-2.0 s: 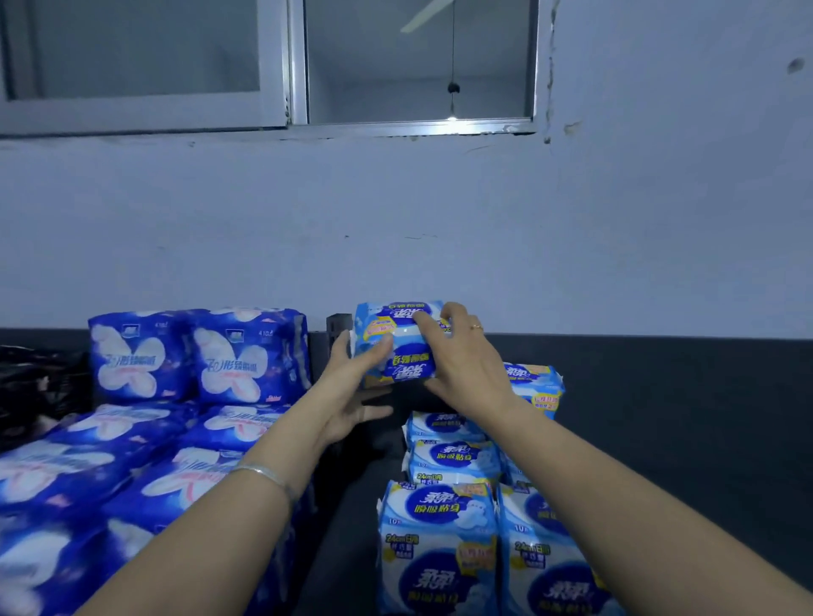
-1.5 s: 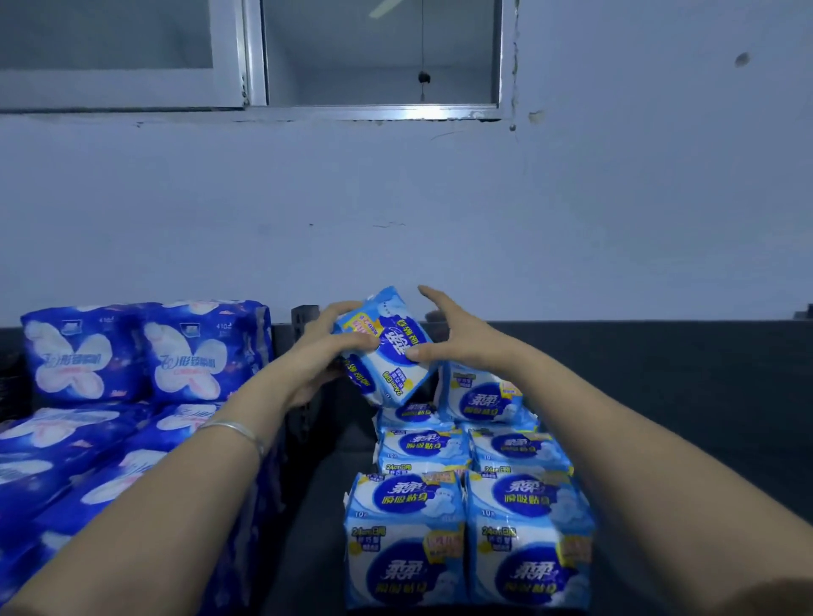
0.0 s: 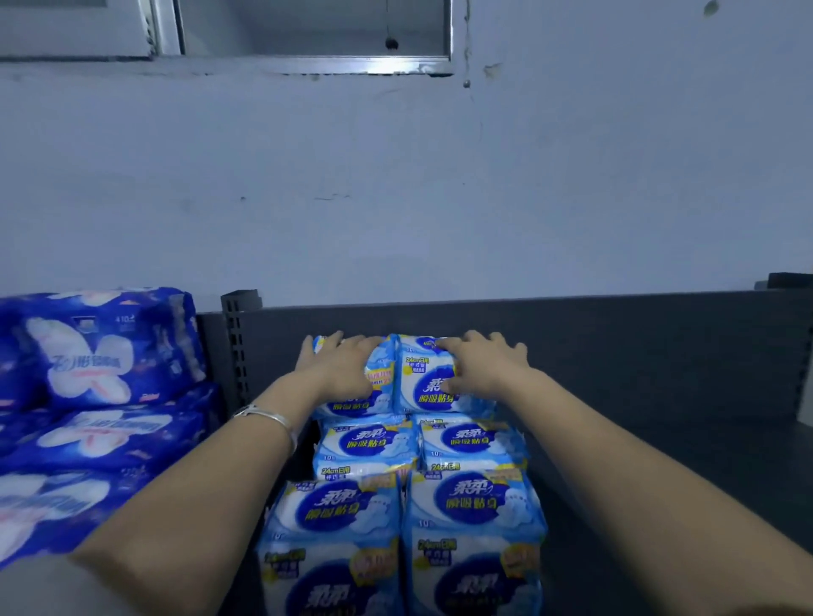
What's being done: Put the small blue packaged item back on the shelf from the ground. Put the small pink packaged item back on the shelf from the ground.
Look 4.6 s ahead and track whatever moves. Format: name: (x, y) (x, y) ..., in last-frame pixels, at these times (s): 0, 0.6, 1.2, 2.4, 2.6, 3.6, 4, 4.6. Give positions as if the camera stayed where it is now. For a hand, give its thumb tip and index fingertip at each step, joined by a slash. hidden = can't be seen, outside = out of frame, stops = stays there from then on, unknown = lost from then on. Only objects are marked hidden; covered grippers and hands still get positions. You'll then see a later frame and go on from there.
left hand: (366, 389)/(380, 334) (404, 388)/(406, 377) outside outside outside unknown
right hand: (439, 384)/(437, 334) (444, 394)/(443, 361) outside outside outside outside outside outside

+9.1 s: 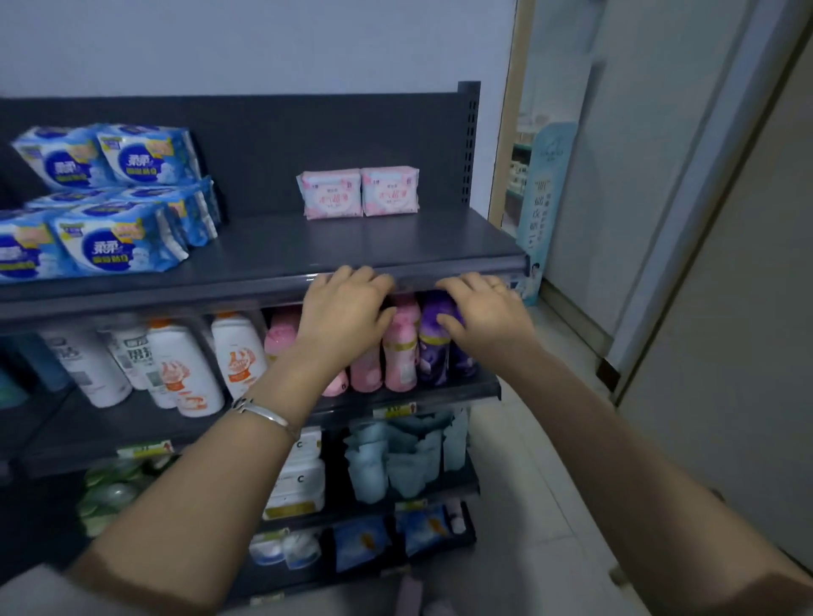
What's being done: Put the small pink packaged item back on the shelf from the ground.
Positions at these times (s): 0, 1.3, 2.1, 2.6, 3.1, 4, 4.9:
small pink pad pack: hidden outside outside outside outside (313, 456) (287, 214)
small pink pad pack: hidden outside outside outside outside (403, 405) (379, 196)
left hand: (395, 300)/(391, 276) outside outside outside outside (341, 428)/(324, 370) (299, 205)/(287, 162)
right hand: (440, 311)/(439, 276) outside/(472, 599) outside outside outside (382, 457)/(432, 370) (384, 235)/(412, 158)

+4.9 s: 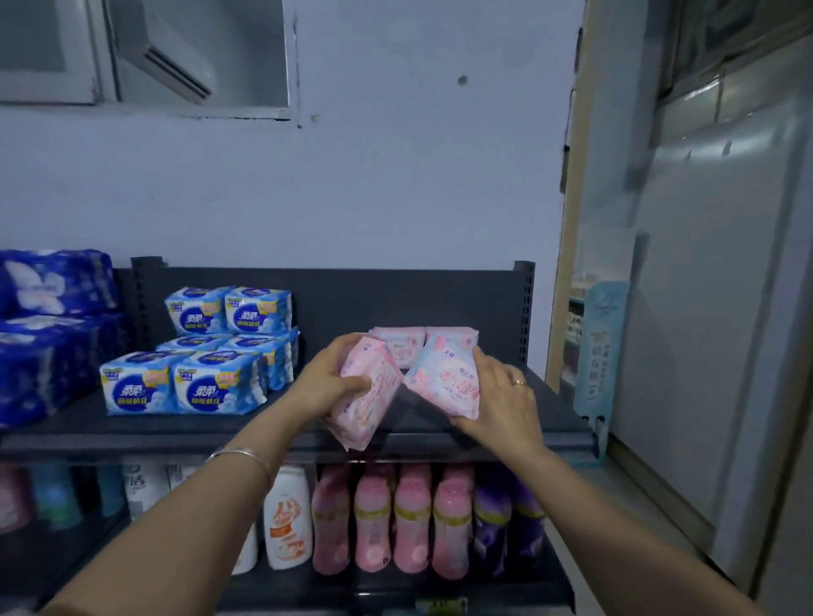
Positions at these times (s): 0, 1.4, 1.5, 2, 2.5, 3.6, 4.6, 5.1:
small pink pad pack: (363, 391) (388, 378) (388, 378) (382, 367) (393, 354) (394, 350) (390, 400) hidden
small pink pad pack: (446, 376) (438, 370) (438, 370) (444, 368) (443, 359) (441, 353) (454, 396) hidden
left hand: (376, 387)/(369, 342) (371, 361)/(412, 360) (375, 378)/(405, 363) (390, 375)/(393, 344) (401, 357)/(408, 334) (409, 363)/(412, 343) (333, 615)/(344, 572) outside
right hand: (448, 412)/(478, 343) (440, 376)/(455, 341) (440, 376)/(453, 346) (465, 377)/(458, 348) (457, 370)/(457, 342) (451, 376)/(457, 350) (460, 608)/(460, 584) outside

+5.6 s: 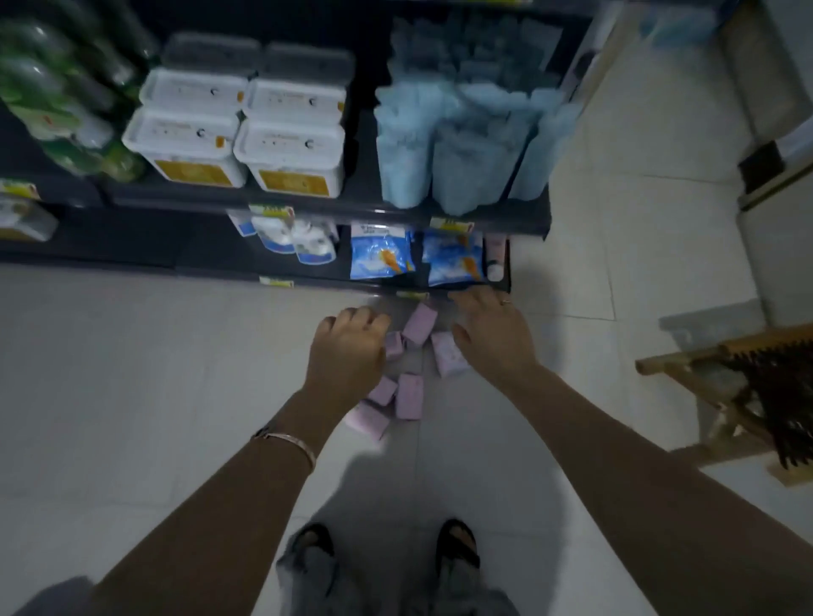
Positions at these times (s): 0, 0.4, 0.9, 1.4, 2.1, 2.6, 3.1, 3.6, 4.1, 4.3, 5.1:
small pink pad pack: (391, 344) (391, 344) (391, 344) (372, 348) (378, 335) (383, 321) (378, 331) (380, 333) (352, 346) (359, 347) (349, 336)
small pink pad pack: (420, 323) (420, 323) (420, 323) (420, 323) (420, 323) (420, 323) (418, 325) (415, 328) (412, 331) (415, 331) (391, 347)
left hand: (374, 351)/(379, 334) (372, 382)/(379, 367) (374, 355)/(380, 337) (359, 358)/(362, 342) (367, 332)/(376, 339) (373, 331)/(371, 324) (371, 330)/(376, 332) (350, 324)/(364, 332) (358, 347)/(337, 322) (364, 351)/(346, 322) (353, 338)/(330, 314)
right hand: (458, 324)/(456, 292) (417, 361)/(412, 344) (392, 364)/(390, 348) (377, 353)/(370, 323) (390, 342)/(380, 329) (382, 332)/(386, 318) (390, 336)/(372, 324) (387, 338)/(393, 320) (414, 324)/(419, 312) (410, 333)/(409, 318) (393, 326)/(393, 335)

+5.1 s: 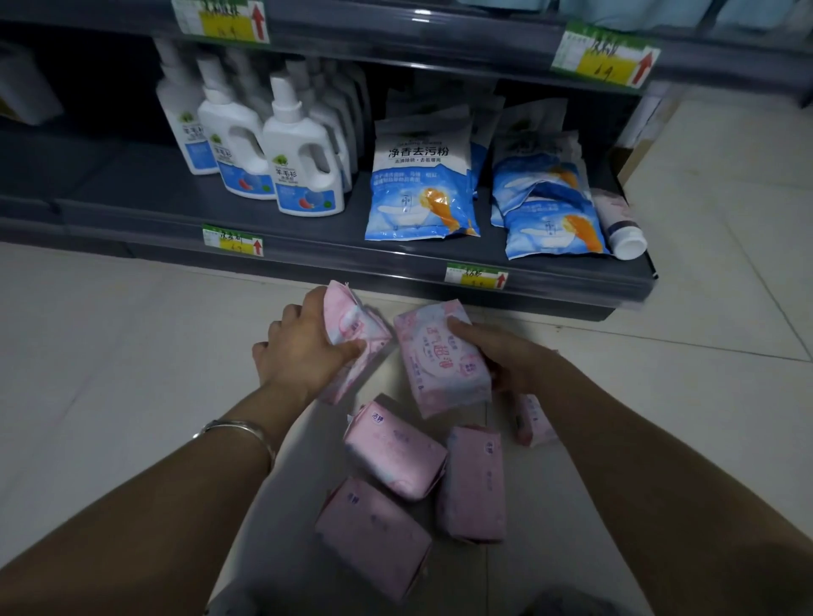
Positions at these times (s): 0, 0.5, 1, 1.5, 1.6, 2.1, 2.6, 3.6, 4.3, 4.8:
small pink pad pack: (353, 338) (362, 313) hidden hidden hidden hidden hidden hidden hidden hidden
small pink pad pack: (442, 357) (445, 312) hidden hidden hidden hidden hidden hidden hidden hidden
left hand: (362, 337)/(320, 287) (368, 298)/(313, 242) unknown
right hand: (444, 320)/(440, 344) (435, 314)/(434, 306) unknown

